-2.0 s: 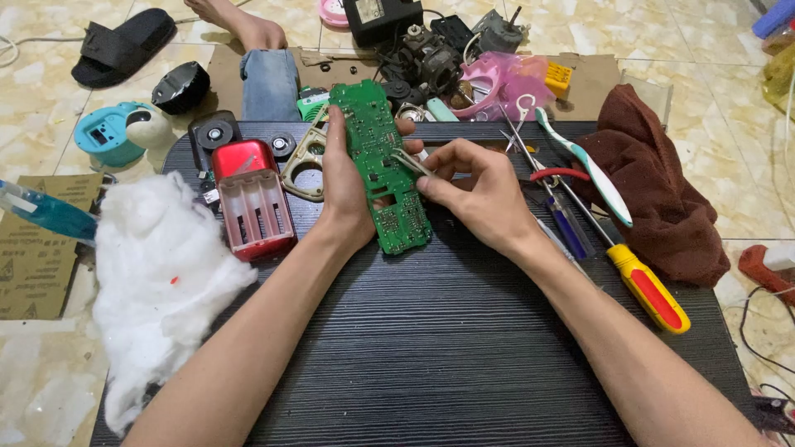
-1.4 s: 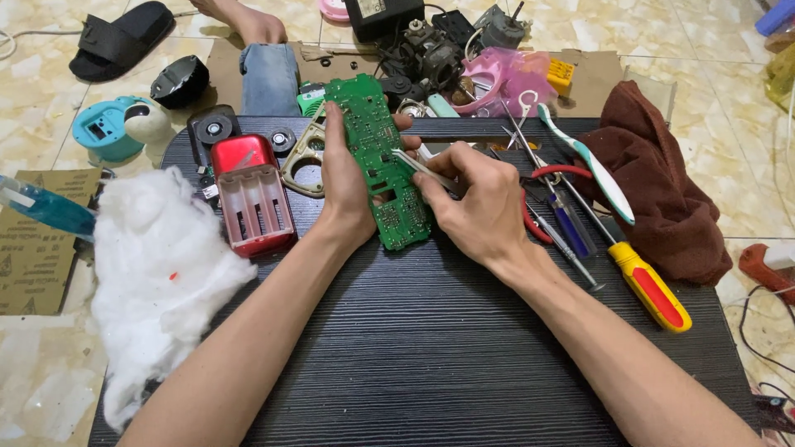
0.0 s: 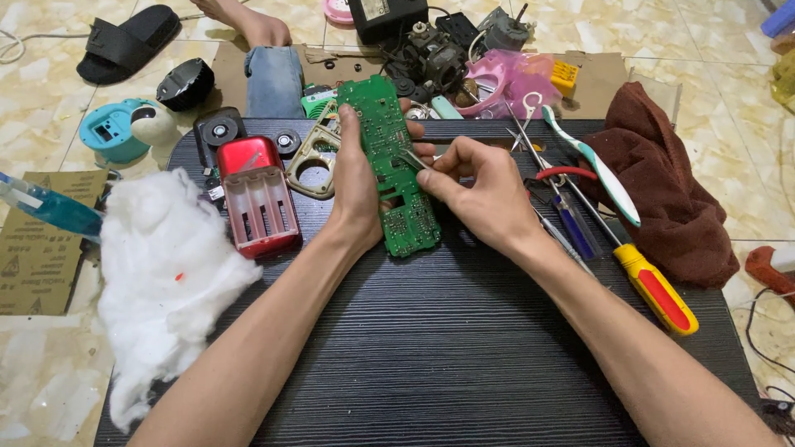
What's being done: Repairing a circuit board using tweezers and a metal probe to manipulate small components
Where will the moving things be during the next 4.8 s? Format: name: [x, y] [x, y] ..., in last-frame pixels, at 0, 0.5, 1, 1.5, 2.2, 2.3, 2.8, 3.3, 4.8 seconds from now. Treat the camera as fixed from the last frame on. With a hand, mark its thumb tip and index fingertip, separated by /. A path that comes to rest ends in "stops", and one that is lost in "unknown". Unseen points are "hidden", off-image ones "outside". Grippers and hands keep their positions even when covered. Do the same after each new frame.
metal tweezers: [420, 165] [421, 174] [411, 168] [407, 167] [405, 161] [405, 161] [412, 172] [426, 153] [446, 143]
left hand: [337, 106]/[405, 100] [321, 111]/[404, 110] [321, 113]/[402, 119] [315, 114]/[396, 116] [317, 120]/[395, 122] [321, 118]/[397, 122] [323, 114]/[401, 117] [320, 110]/[392, 105] [330, 112]/[396, 118]
right hand: [419, 180]/[430, 177] [422, 184]/[428, 185] [417, 176]/[428, 182] [410, 180]/[416, 186] [411, 167]/[413, 186] [412, 164]/[411, 188] [410, 154]/[414, 183] [425, 156]/[427, 185] [451, 147]/[441, 153]

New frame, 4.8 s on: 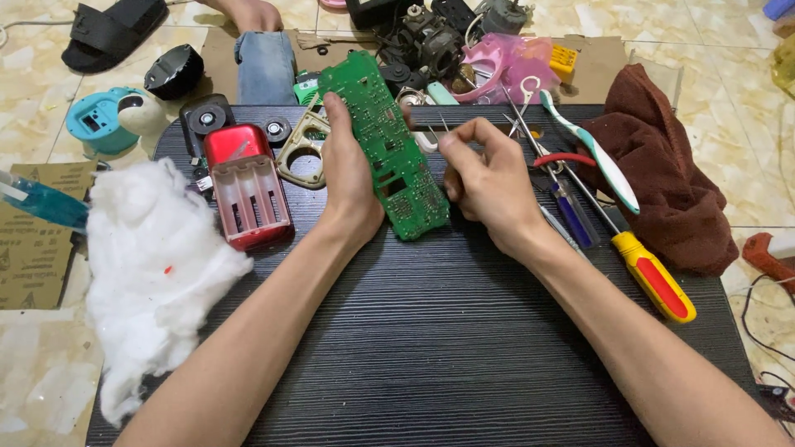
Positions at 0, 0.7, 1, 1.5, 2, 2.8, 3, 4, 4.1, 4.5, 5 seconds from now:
green circuit board: [384, 145] [388, 156] [389, 156] [387, 153] [388, 156] [385, 154] [386, 156] [394, 153] [397, 152] [402, 154] [404, 160]
metal tweezers: [442, 133] [432, 170] [425, 168] [416, 160] [415, 155] [408, 164] [409, 158] [439, 138] [446, 138] [432, 155] [433, 165]
left hand: [323, 100]/[390, 107] [352, 103]/[352, 113] [349, 104]/[354, 119] [354, 106]/[351, 119] [352, 106]/[344, 116] [343, 113]/[346, 127] [343, 115]/[348, 127] [363, 96]/[364, 111] [372, 96]/[377, 105] [386, 96]/[392, 112] [393, 99]/[382, 105]
right hand: [447, 137]/[437, 142] [428, 176]/[431, 169] [423, 174]/[431, 173] [415, 176]/[425, 183] [418, 168]/[424, 175] [413, 172]/[421, 181] [412, 167]/[419, 181] [446, 152]/[434, 133] [443, 154]/[438, 121] [444, 175]/[435, 150] [444, 184]/[437, 182]

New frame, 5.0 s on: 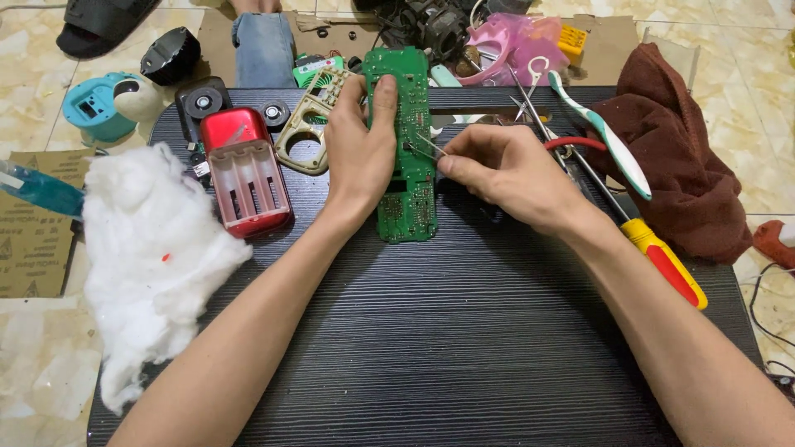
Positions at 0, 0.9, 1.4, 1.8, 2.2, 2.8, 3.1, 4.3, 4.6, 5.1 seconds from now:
left hand: [390, 81]/[380, 88] [388, 86]/[376, 99] [372, 88]/[365, 93] [389, 84]/[381, 90] [384, 89]/[381, 94] [374, 88]/[377, 98] [376, 87]/[377, 97] [377, 91]/[376, 98] [382, 92]/[381, 101] [376, 98]/[374, 111]
right hand: [444, 170]/[438, 168] [441, 167]/[449, 168] [433, 163]/[441, 167] [441, 163]/[449, 163] [432, 170]/[446, 179] [431, 168]/[438, 179] [432, 168]/[445, 175] [431, 168]/[445, 174] [428, 171]/[440, 181] [424, 169]/[440, 181]

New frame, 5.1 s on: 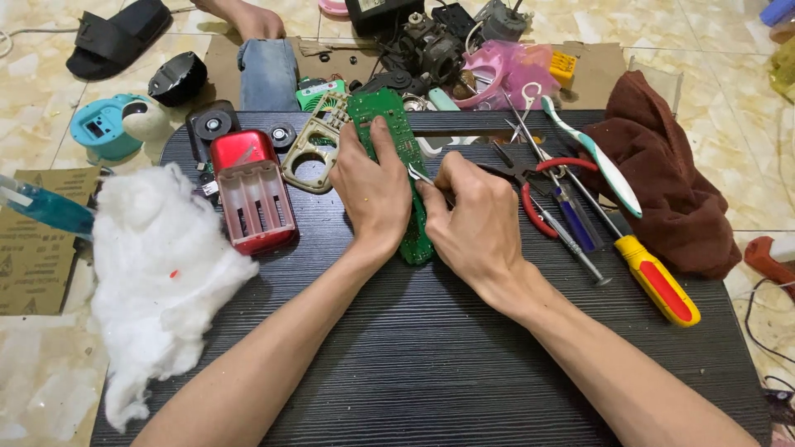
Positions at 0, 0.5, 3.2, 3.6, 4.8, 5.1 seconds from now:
green circuit board: [406, 174] [407, 167] [397, 176] [396, 174] [391, 161] [398, 163]
metal tweezers: [425, 179] [432, 153] [445, 199] [445, 199] [437, 133] [452, 149]
left hand: [379, 120]/[376, 131] [384, 110]/[372, 119] [427, 142]/[389, 119] [424, 141]/[388, 121] [373, 107]/[383, 105] [408, 145]/[406, 118]
right hand: [423, 186]/[439, 197] [429, 169]/[443, 174] unknown

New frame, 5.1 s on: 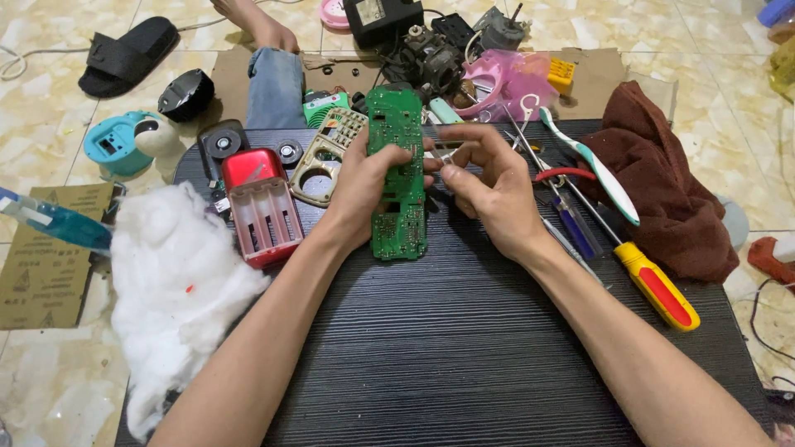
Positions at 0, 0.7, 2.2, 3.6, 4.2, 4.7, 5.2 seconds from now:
green circuit board: [397, 173] [397, 170] [406, 185] [401, 196] stops
metal tweezers: [448, 159] [459, 164] [451, 235] stops
red-handled cutting pliers: [544, 178] [544, 178] [463, 159] [470, 171] [472, 178] stops
left hand: [407, 155]/[404, 128] [411, 138]/[403, 130] [433, 165]/[430, 151] [431, 169]/[437, 168] [434, 166]/[436, 175] stops
right hand: [447, 168]/[444, 132] [448, 173]/[449, 154] [445, 159]/[433, 128] [468, 174]/[458, 147] [469, 175]/[460, 162] [478, 175]/[458, 158] [474, 175]/[460, 168]

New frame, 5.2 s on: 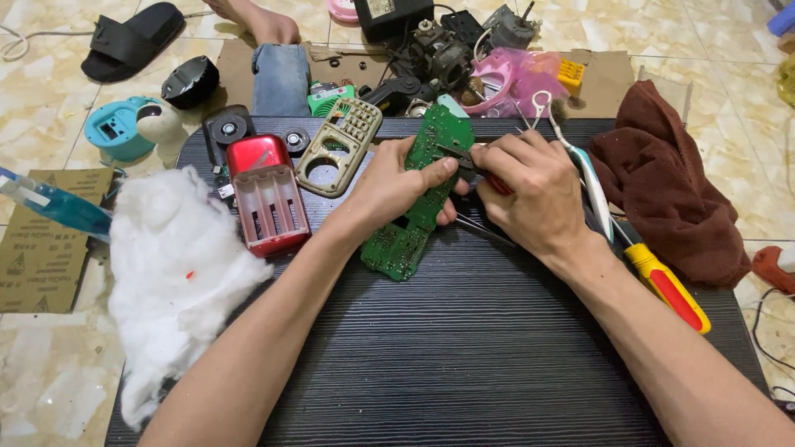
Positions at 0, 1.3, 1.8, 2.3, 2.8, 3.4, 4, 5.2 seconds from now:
left hand: [454, 160]/[455, 165] [460, 158]/[452, 154] [452, 154]/[448, 151] [450, 155]/[446, 152] [452, 159]/[448, 157] [452, 162]/[450, 159] [452, 159]/[450, 158] [453, 155]/[445, 147]
right hand: [488, 171]/[474, 163] [481, 173]/[466, 148] [481, 164]/[468, 145] [492, 167]/[471, 151] [496, 173]/[474, 155] [492, 185]/[470, 167] [498, 177]/[478, 156] [495, 172]/[483, 150]

